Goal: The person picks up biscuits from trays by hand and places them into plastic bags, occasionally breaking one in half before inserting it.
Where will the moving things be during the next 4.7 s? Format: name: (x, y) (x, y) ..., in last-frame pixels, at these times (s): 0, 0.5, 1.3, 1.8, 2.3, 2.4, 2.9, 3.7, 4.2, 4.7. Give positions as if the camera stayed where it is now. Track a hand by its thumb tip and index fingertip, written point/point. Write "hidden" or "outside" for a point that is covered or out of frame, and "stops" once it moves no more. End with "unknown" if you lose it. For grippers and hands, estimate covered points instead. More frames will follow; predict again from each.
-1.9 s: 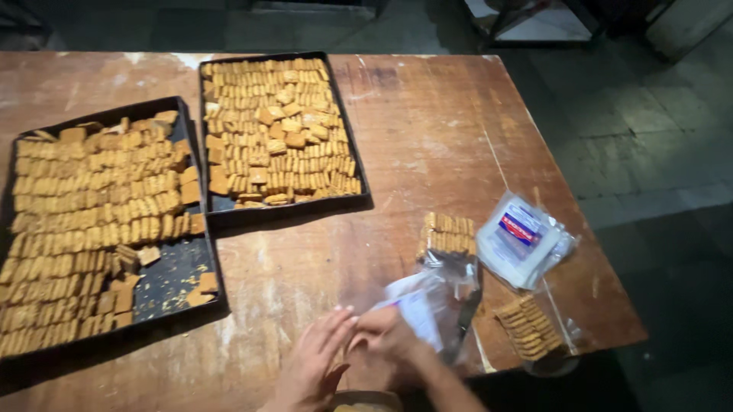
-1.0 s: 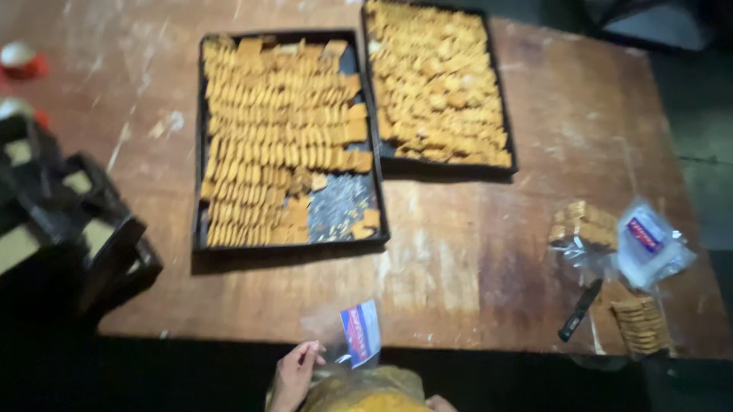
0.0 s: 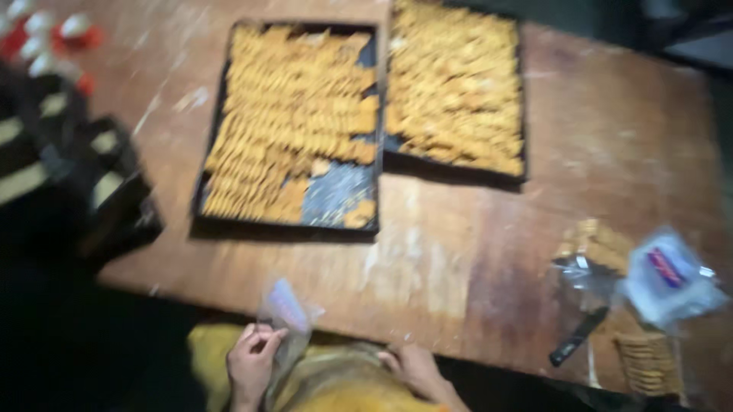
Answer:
clear plastic bag with blue and red label: (286, 311) (392, 282) (425, 265) (414, 269) (421, 254) stops
left hand: (282, 333)/(278, 338) (361, 276)/(349, 289) (396, 300)/(395, 290) (384, 294)/(386, 295) (292, 200)/(243, 173) (295, 204)/(239, 177) (303, 207)/(249, 181) (280, 206)/(245, 181) (282, 213)/(229, 183) (274, 198)/(245, 193)
right hand: (383, 357)/(389, 359) (423, 299)/(425, 300) (420, 268)/(431, 244) (382, 309)/(385, 284) (389, 303)/(387, 303) (390, 302)/(387, 297) (388, 301)/(387, 293) (389, 298)/(390, 287) (390, 302)/(393, 286) (392, 310)/(392, 292)

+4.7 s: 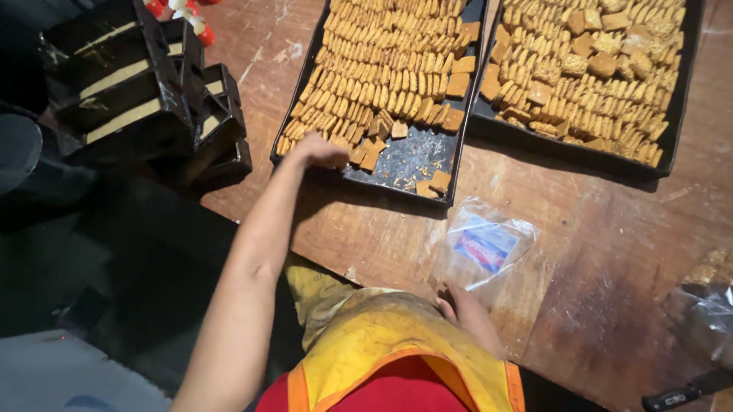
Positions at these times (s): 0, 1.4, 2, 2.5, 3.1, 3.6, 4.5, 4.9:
clear plastic bag with blue and red label: (483, 250) (483, 250) (483, 250) (483, 250) (483, 250) (509, 246) (520, 248) (540, 267)
stack of square biscuits: (329, 147) (442, 254) (453, 251) (458, 265) (467, 272) (555, 322) (517, 288) (513, 286)
left hand: (348, 155)/(324, 146) (435, 295)/(450, 189) (450, 292)/(457, 203) (465, 276)/(472, 219) (467, 248)/(481, 228) (472, 281)/(489, 270) (483, 266)/(486, 263) (511, 249)/(517, 245)
right hand: (439, 302)/(445, 281) (418, 314)/(449, 215) (411, 273)/(481, 224) (420, 273)/(468, 253) (435, 289)/(473, 251) (569, 344)/(568, 314) (523, 310)/(531, 276) (493, 304)/(531, 268)

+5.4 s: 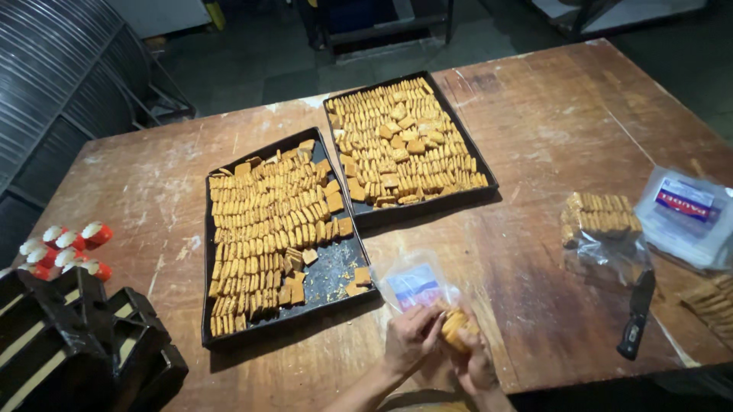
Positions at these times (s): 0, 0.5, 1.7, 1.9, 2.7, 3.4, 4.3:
clear plastic bag with blue and red label: (418, 293) (426, 322) (420, 340) (413, 328) (438, 332) (434, 346) (431, 337)
stack of square biscuits: (458, 330) (429, 320) (407, 323) (400, 317) (408, 331) (415, 343) hidden
left hand: (442, 318)/(440, 311) (443, 365)/(452, 347) (448, 401)/(448, 379) (438, 360)/(438, 336) (430, 356)/(424, 313) (464, 388)/(469, 380) (435, 358)/(424, 312)
right hand: (464, 332)/(459, 303) (427, 348)/(439, 318) (416, 333)/(425, 311) (424, 353)/(428, 335) (417, 343)/(417, 318) (416, 340)/(419, 312) (417, 342)/(413, 316)

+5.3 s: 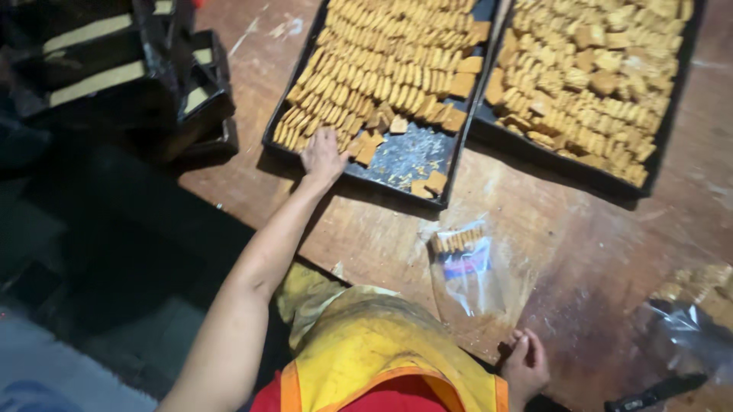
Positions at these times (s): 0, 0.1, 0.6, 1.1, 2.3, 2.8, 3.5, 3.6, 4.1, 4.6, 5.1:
clear plastic bag with blue and red label: (466, 269) (466, 269) (466, 269) (466, 269) (466, 269) (466, 269) (466, 269) (476, 271) (466, 275) (463, 267) (464, 254)
stack of square biscuits: (457, 240) (457, 240) (457, 240) (457, 240) (457, 240) (457, 240) (457, 240) (457, 240) (472, 242) (464, 242) (451, 236)
small bunch of square biscuits: hidden hidden (355, 143) (375, 142) (474, 246) (453, 261) (520, 319) (519, 343) (501, 257) hidden hidden
left hand: (347, 154)/(336, 135) (346, 149)/(335, 132) (365, 155)/(350, 136) (373, 147)/(375, 137) (446, 234)/(455, 228) (451, 252)/(460, 242) (474, 264)/(480, 255) (475, 256)/(480, 244) (490, 254)/(505, 227) (481, 251)/(496, 230) (538, 295)/(539, 255)
right hand: (523, 340)/(525, 332) (541, 337)/(544, 329) (545, 334)/(548, 326) (521, 315)/(526, 307) (495, 264)/(500, 245) (447, 282)/(464, 257) (513, 330)/(531, 320) (519, 348)/(532, 340) (494, 265)/(508, 262) (498, 268)/(511, 259) (489, 268)/(507, 261)

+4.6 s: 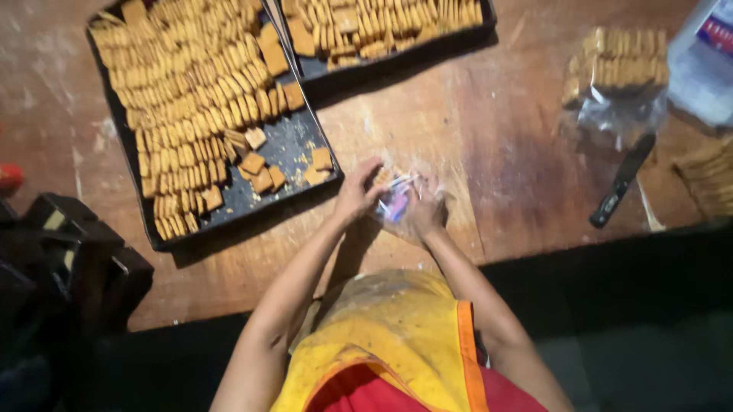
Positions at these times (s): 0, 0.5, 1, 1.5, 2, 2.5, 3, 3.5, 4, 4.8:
stack of square biscuits: (384, 183) (370, 188) (373, 195) (383, 190) (382, 194) (357, 208) (366, 196) (369, 193) (372, 195) (376, 197)
left hand: (384, 188)/(380, 162) (440, 190)/(416, 159) (442, 195)/(443, 187) (383, 179)/(367, 156) (380, 182)/(369, 170) (412, 196)/(388, 164) (441, 214)/(437, 214) (423, 182)/(422, 174) (376, 159)/(381, 158) (377, 174)/(378, 169)
right hand: (409, 189)/(412, 173) (411, 190)/(421, 171) (417, 209)/(429, 189) (411, 206)/(418, 179) (391, 197)/(398, 173) (387, 211)/(396, 183) (401, 217)/(407, 194) (405, 207)/(406, 188) (398, 197)/(396, 175) (398, 200)/(397, 185)

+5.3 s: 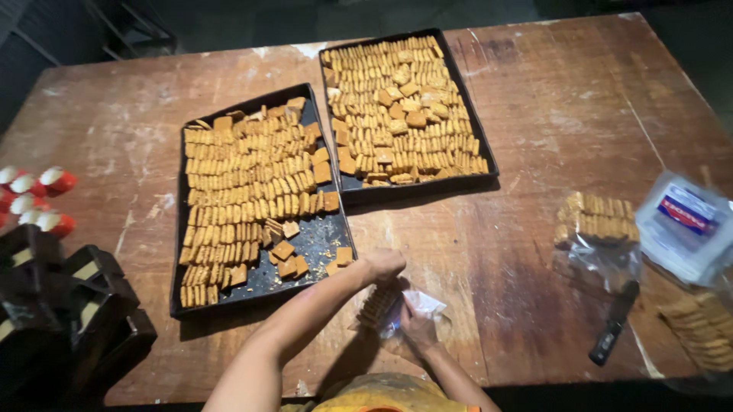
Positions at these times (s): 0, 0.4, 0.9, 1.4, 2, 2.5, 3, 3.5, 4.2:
clear plastic bag with blue and red label: (401, 311) (409, 319) (410, 322) (409, 323) (406, 319) (402, 325) (404, 329) stops
stack of square biscuits: (380, 302) (388, 308) (385, 314) (385, 311) (384, 308) (382, 319) (386, 322) stops
left hand: (397, 285)/(389, 276) (402, 290)/(391, 281) (395, 294)/(399, 290) (394, 291)/(386, 280) (384, 294)/(382, 281) (385, 293)/(382, 286) (384, 299)/(386, 288) (381, 300)/(379, 289) (382, 303)/(373, 281)
right hand: (404, 307)/(404, 297) (409, 310)/(411, 293) (416, 304)/(418, 292) (407, 308)/(408, 301) (403, 304)/(404, 290) (402, 311)/(400, 295) (402, 312)/(404, 295) (415, 312)/(411, 298) (412, 314)/(411, 304)

